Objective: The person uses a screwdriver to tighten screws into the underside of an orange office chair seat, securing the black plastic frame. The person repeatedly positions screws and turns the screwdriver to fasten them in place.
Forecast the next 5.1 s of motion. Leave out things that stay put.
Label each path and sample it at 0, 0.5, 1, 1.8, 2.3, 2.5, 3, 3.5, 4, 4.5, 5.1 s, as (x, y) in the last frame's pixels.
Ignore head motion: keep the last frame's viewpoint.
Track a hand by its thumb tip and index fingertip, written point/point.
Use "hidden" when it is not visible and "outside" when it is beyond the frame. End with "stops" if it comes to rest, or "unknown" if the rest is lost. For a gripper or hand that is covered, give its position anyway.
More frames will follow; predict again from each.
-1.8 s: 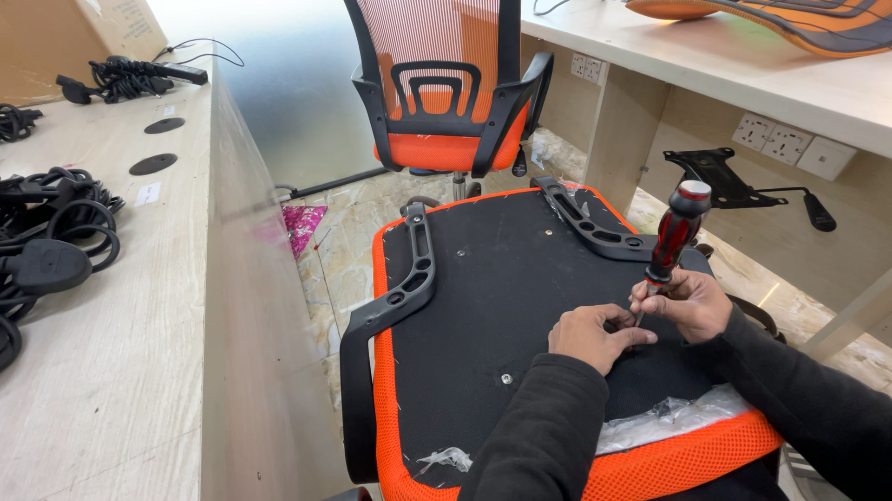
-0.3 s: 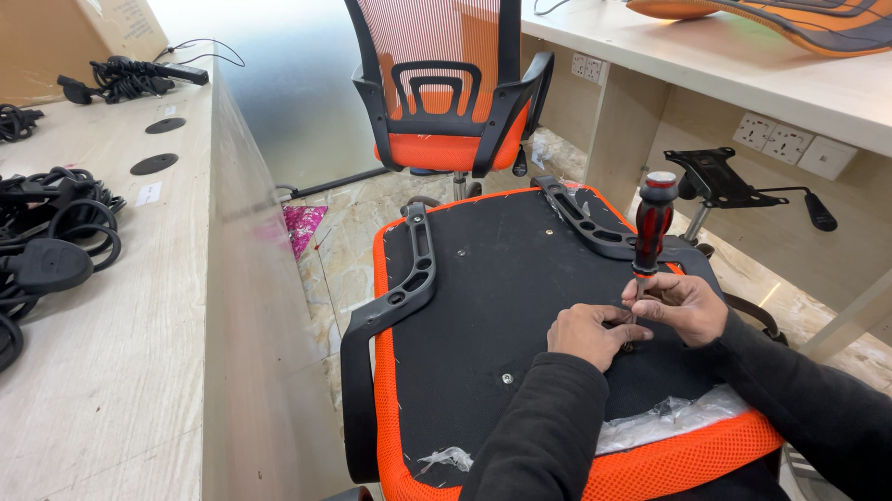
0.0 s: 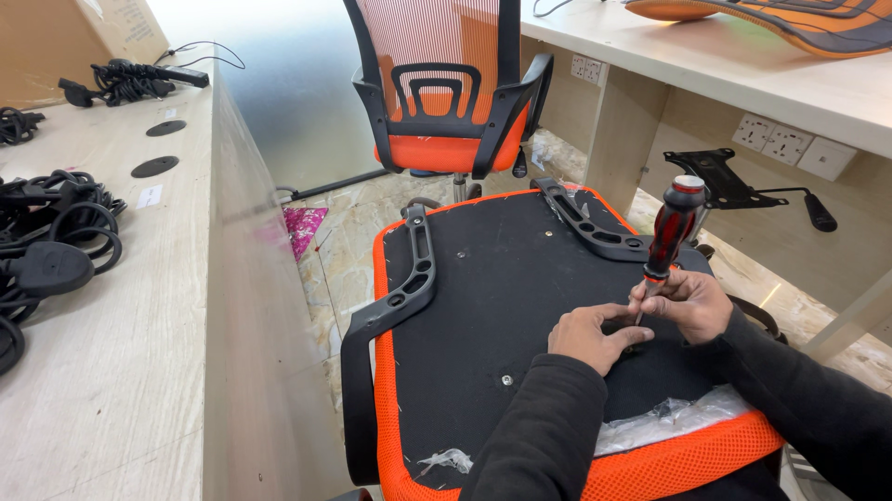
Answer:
red and black screwdriver: (665, 245) (667, 245) (664, 249) (663, 251) (646, 244) (651, 250) (645, 241) (664, 237) (665, 247) (657, 247) (654, 234)
left hand: (651, 336)/(632, 315) (651, 341)/(632, 326) (646, 336)/(632, 323) (649, 331)/(638, 314) (643, 327)/(638, 319) (649, 335)/(633, 319) (647, 328)/(635, 318) (648, 322)/(642, 307) (653, 335)/(634, 316) (644, 335)/(633, 322) (642, 350)/(633, 337)
right hand: (647, 305)/(640, 294) (646, 307)/(643, 295) (648, 306)/(640, 292) (650, 306)/(644, 293) (645, 306)/(635, 293) (646, 305)/(639, 296) (643, 303)/(632, 294) (653, 296)/(646, 302) (648, 305)/(641, 297) (646, 306)/(634, 301) (652, 284)/(642, 288)

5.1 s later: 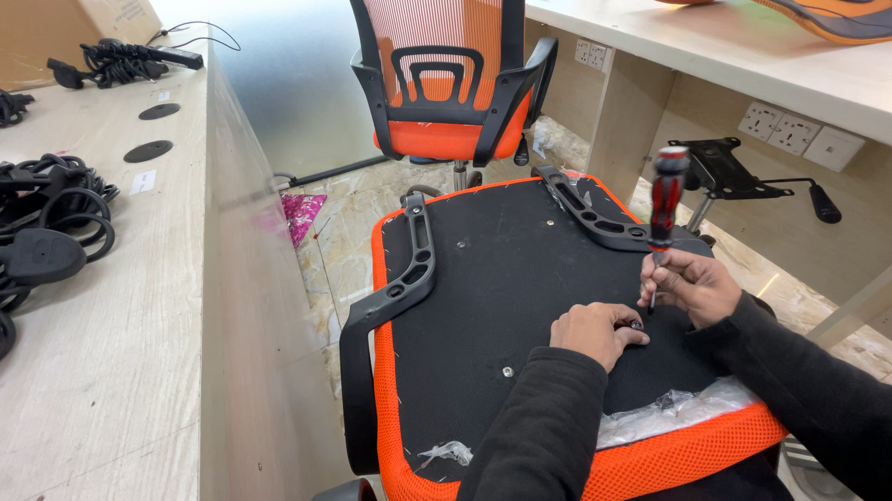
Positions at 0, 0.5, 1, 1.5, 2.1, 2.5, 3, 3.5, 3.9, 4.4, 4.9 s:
red and black screwdriver: (662, 221) (578, 291) (558, 316) (561, 313) (560, 313) (561, 313) (560, 313) (561, 313) (561, 314) (558, 310) (544, 306)
black screw with washer: (634, 327) (633, 326) (634, 327) (634, 325) (634, 324) (634, 324) (632, 321) (635, 321) (635, 318) (622, 333) (619, 342)
left hand: (647, 339)/(638, 326) (658, 343)/(631, 320) (604, 317)/(594, 310) (604, 314)/(594, 305) (600, 314)/(592, 303) (603, 315)/(592, 306) (604, 313)/(591, 306) (604, 314)/(591, 311) (606, 313)/(591, 309) (598, 314)/(592, 308) (586, 297)/(573, 299)
right hand: (659, 272)/(648, 276) (647, 298)/(621, 288) (621, 350)/(623, 331) (633, 339)/(620, 323) (632, 337)/(608, 310) (637, 331)/(612, 308) (624, 339)/(612, 313) (639, 329)/(615, 314) (638, 325)/(621, 309) (627, 345)/(610, 325) (626, 321)/(613, 304)

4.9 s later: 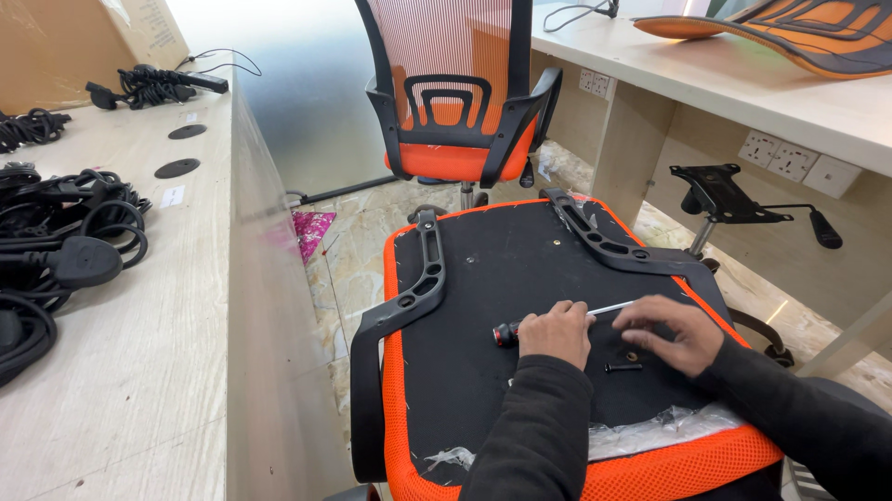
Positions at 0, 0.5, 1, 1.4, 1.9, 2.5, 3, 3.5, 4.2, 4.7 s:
red and black screwdriver: (549, 323) (542, 318) (576, 259) (590, 247) (558, 304) stops
black screw with washer: (623, 367) (623, 367) (611, 348) (602, 334) (591, 317) (597, 325) (629, 331) (654, 332) (643, 349) (644, 351)
left hand: (591, 315)/(578, 316) (576, 300)/(572, 297) (673, 373)/(636, 343) (628, 358)/(618, 341) (606, 348)/(596, 324) (591, 331)/(579, 270) (622, 344)/(602, 262) (630, 354)/(630, 291) (608, 353)/(622, 339) (606, 348)/(618, 337)
right hand: (630, 339)/(617, 322) (593, 317)/(579, 308) (611, 278)/(602, 284) (622, 280)/(610, 282) (613, 321)/(599, 306) (627, 306)/(618, 292) (635, 344)/(620, 313) (662, 331)/(652, 314) (650, 359)/(636, 343) (643, 369)/(637, 356)

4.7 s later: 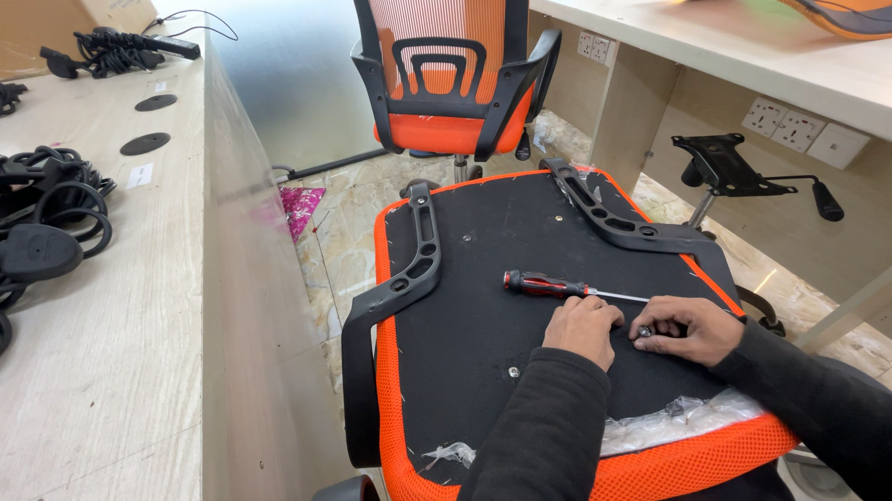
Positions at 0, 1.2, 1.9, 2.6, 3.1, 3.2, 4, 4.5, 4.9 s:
red and black screwdriver: (557, 287) (557, 287) (557, 287) (557, 287) (566, 276) (591, 234) (675, 225) (682, 239) (672, 258)
left hand: (605, 329)/(617, 319) (593, 310)/(582, 263) (577, 309)/(585, 302) (601, 325)/(601, 323) (600, 327)/(603, 324) (600, 325)/(602, 323) (616, 331)/(616, 320) (634, 328)/(631, 310) (644, 325)/(643, 317)
right hand: (642, 350)/(636, 337) (627, 353)/(642, 339) (635, 347)/(635, 338) (649, 297)/(631, 289) (634, 285)/(625, 296) (647, 275)/(638, 284) (656, 296)/(652, 301) (656, 309)/(648, 307) (653, 312)/(642, 303)

